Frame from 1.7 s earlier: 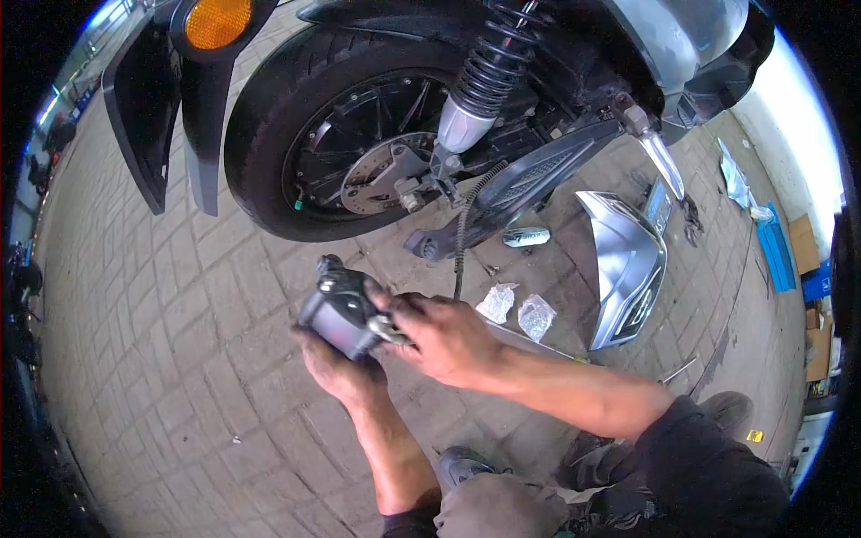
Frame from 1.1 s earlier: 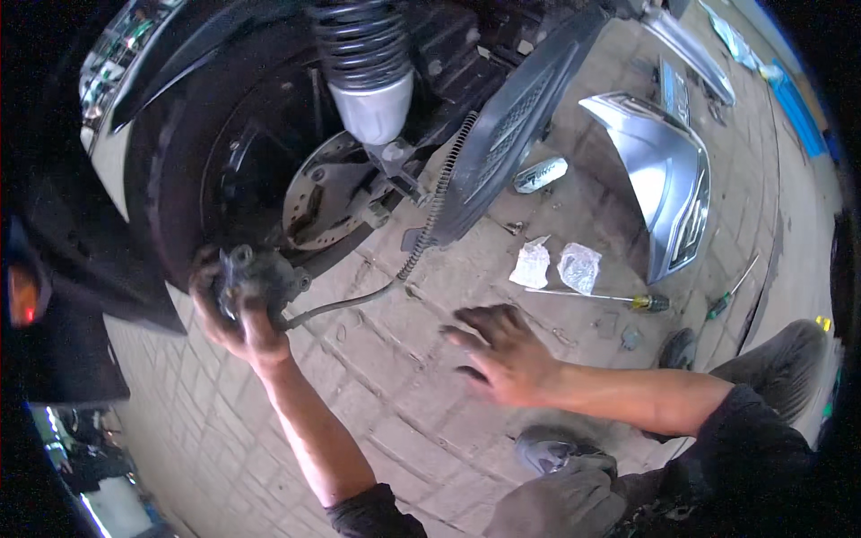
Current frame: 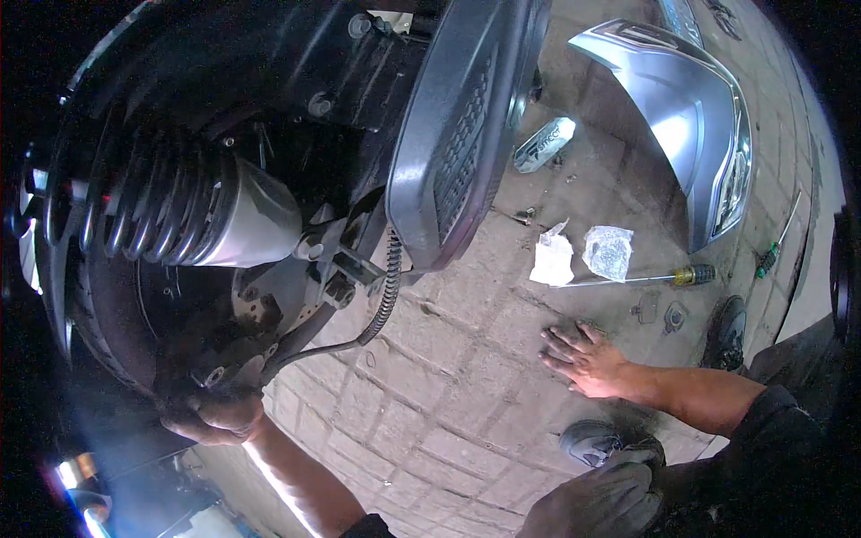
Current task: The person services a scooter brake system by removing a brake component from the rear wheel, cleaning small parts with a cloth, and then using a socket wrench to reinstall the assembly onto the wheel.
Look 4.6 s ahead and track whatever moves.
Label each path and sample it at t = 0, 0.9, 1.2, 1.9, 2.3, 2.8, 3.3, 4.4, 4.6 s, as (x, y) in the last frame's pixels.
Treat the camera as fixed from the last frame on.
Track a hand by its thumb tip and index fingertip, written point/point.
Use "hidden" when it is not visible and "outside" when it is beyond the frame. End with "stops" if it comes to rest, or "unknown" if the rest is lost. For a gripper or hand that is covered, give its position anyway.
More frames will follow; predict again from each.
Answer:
brake caliper: (226, 363) (242, 352) (237, 375) (233, 374) (227, 372) (216, 372) (229, 356) (248, 367) (227, 382)
left hand: (228, 354)/(188, 401) (193, 365)/(185, 360) (198, 420)/(175, 398) (206, 400)/(175, 402) (217, 376)/(170, 398) (195, 387)/(165, 395) (186, 359)/(154, 354) (206, 378)/(209, 358) (190, 390)/(189, 364)
right hand: (573, 388)/(548, 356) (573, 386)/(549, 353) (573, 384)/(547, 354) (574, 387)/(546, 355) (573, 387)/(548, 355) (571, 386)/(546, 355) (570, 382)/(547, 350) (531, 351)/(527, 313) (535, 364)/(533, 326)

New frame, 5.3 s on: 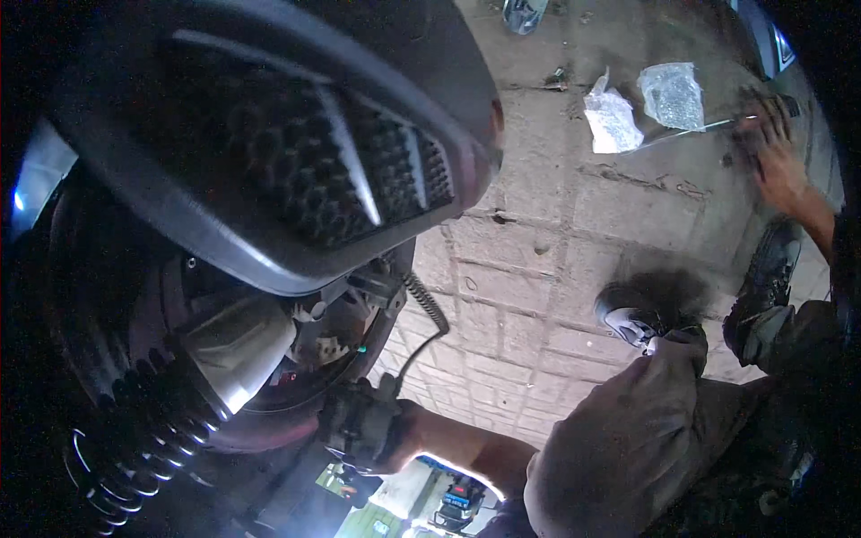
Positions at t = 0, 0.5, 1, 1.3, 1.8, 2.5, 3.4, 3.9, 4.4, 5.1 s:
brake caliper: (361, 422) (367, 417) (375, 407) (384, 401) (386, 389) (383, 383) (377, 381) (330, 400) (327, 388) (328, 394)
long screwdriver with yellow and black handle: (720, 124) (729, 127) (487, 420) (485, 439) (384, 521) (516, 440) (506, 305) (637, 308) (664, 253) (656, 244)
left hand: (323, 425)/(309, 393) (342, 442)/(321, 404) (349, 443)/(327, 399) (357, 435)/(337, 391) (365, 431)/(342, 384) (347, 409)/(345, 369) (355, 403)/(332, 379) (312, 415)/(301, 415) (320, 379)/(297, 417) (321, 386)/(300, 419)
right hand: (758, 162)/(743, 119) (778, 138)/(767, 103) (715, 321)/(659, 300) (719, 335)/(665, 307) (732, 325)/(667, 292) (668, 323)/(658, 268) (622, 185)/(569, 142) (717, 236)/(704, 201) (720, 239)/(711, 209) (713, 236)/(705, 206)

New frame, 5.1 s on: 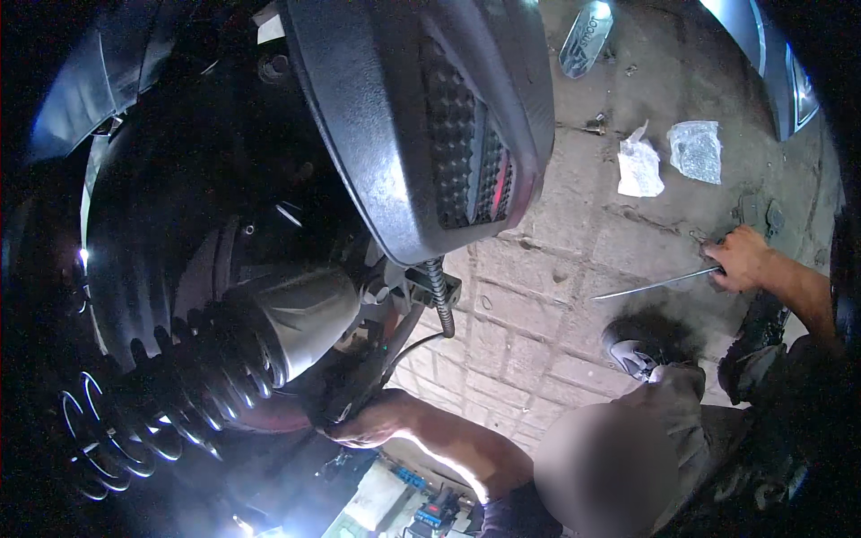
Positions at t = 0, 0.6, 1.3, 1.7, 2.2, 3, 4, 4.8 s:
brake caliper: (343, 387) (344, 391) (339, 383) (343, 360) (342, 374) (431, 388) (440, 400) (421, 464)
long screwdriver with yellow and black handle: (669, 281) (663, 274) (665, 274) (633, 273) (622, 269) (757, 375) (675, 398) (675, 357)
left hand: (338, 379)/(309, 409) (331, 373)/(305, 397) (324, 376)/(300, 395) (306, 388)/(295, 382) (299, 396)/(297, 364) (391, 416)/(389, 367) (401, 428)/(391, 381) (396, 496)/(374, 441)
right hand: (719, 281)/(715, 253) (718, 274)/(714, 248) (722, 277)/(719, 248) (721, 281)/(706, 257) (715, 271)/(692, 244) unknown

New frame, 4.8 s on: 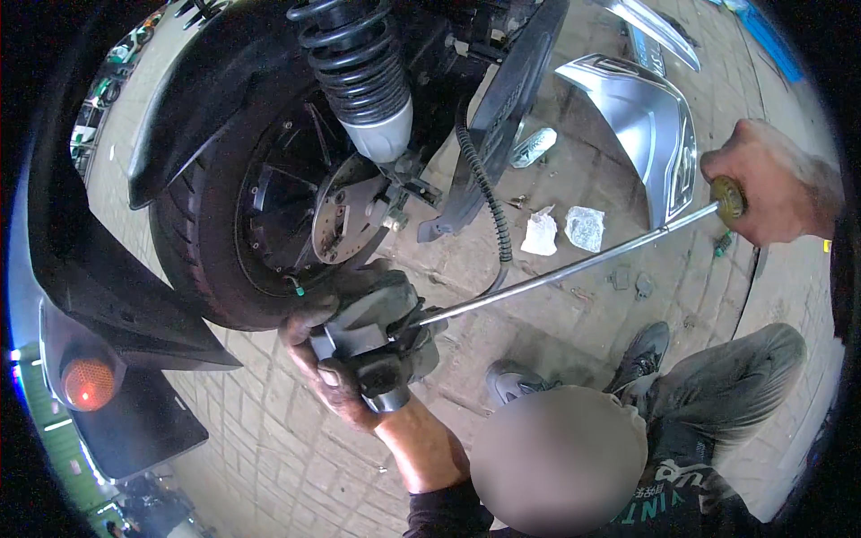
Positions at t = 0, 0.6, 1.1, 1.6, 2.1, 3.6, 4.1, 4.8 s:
brake caliper: (377, 336) (359, 333) (289, 294) (277, 296) (271, 291) (274, 299) (264, 290) (301, 252)
long screwdriver with yellow and black handle: (585, 262) (556, 235) (467, 179) (548, 277) (558, 294) (536, 307) (533, 302) (538, 299)
left hand: (328, 385)/(318, 311) (308, 364)/(285, 307) (294, 294)/(247, 306) (271, 293)/(236, 306) (265, 289)/(221, 292) (253, 286)/(223, 292) (239, 276)/(207, 281) (289, 232)/(228, 229)
right hand: (738, 208)/(736, 199) (690, 168)/(670, 146) (572, 176)/(559, 152) (630, 267)/(625, 256) (636, 287)/(633, 280) (593, 308)/(592, 298) stops

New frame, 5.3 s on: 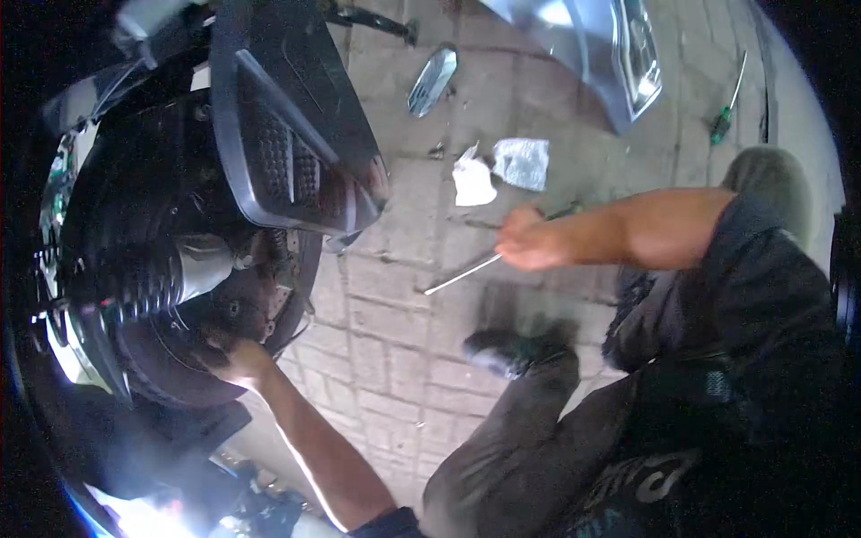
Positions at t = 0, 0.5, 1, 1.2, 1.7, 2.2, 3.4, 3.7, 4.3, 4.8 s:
brake caliper: (235, 312) (244, 298) (234, 313) (238, 316) (239, 312) (243, 312) (249, 311) (255, 310) stops
long screwdriver with yellow and black handle: (487, 262) (506, 267) stops
metal mounting bolt: (436, 152) (439, 150) (291, 315) (253, 302) (252, 304) (250, 294) hidden hidden hidden hidden
left hand: (213, 327)/(196, 331) (225, 310)/(204, 325) (260, 294)/(200, 310) (266, 294)/(200, 305) (269, 297)/(213, 294) (262, 296)/(215, 291) (261, 334)/(268, 305) (257, 330)/(271, 291) (274, 340)/(287, 308) (404, 296)/(402, 291)
right hand: (517, 251)/(523, 251) (453, 164)/(451, 162) (314, 306)/(297, 281) (270, 288)/(268, 272) (267, 290)/(265, 276) (250, 279)/(268, 270) (253, 256)/(270, 255) (258, 268)/(272, 259) (238, 280)/(245, 263) (501, 315)/(500, 296)

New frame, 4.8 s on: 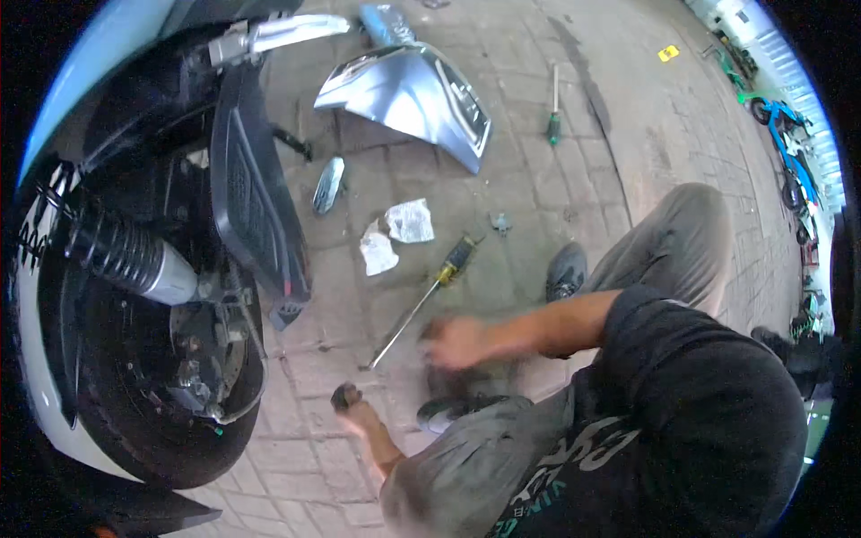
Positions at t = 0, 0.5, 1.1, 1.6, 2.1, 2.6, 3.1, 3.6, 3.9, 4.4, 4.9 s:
long screwdriver with yellow and black handle: (424, 299) (418, 305) (480, 315) (483, 307) (479, 297) (480, 285) stops
crumpled white paper: (378, 250) (378, 250) (378, 250) (378, 250) (397, 299) (412, 304) (410, 297) (403, 292) stops
small bubble wrap pouch: (409, 221) (409, 221) (409, 221) (409, 221) (423, 270) (426, 256) (426, 256) (433, 263) (435, 268) (441, 280) (451, 299)
worn brake pad: (499, 223) (499, 223) (499, 223) (499, 223) (499, 223) (499, 223) (491, 221) (481, 233) (461, 225) (454, 255) (454, 280)
left hand: (347, 385)/(344, 384) (346, 336)/(331, 329) (331, 212)/(308, 201) (395, 237)/(365, 215) (400, 289)/(388, 282) (355, 261)/(341, 256) (419, 315)/(394, 300) (429, 277)/(425, 259) (431, 282)/(433, 271) (419, 290)/(419, 275) (448, 302)/(434, 285)
right hand: (441, 361)/(433, 348) (481, 283)/(461, 274) (524, 300)/(509, 290) (525, 299)/(511, 293) (509, 298)/(497, 288) (464, 285)/(452, 275) (497, 230)/(489, 217) (476, 248)/(474, 238) (466, 230)/(462, 221) (460, 258)/(458, 246) (461, 284)/(457, 282)

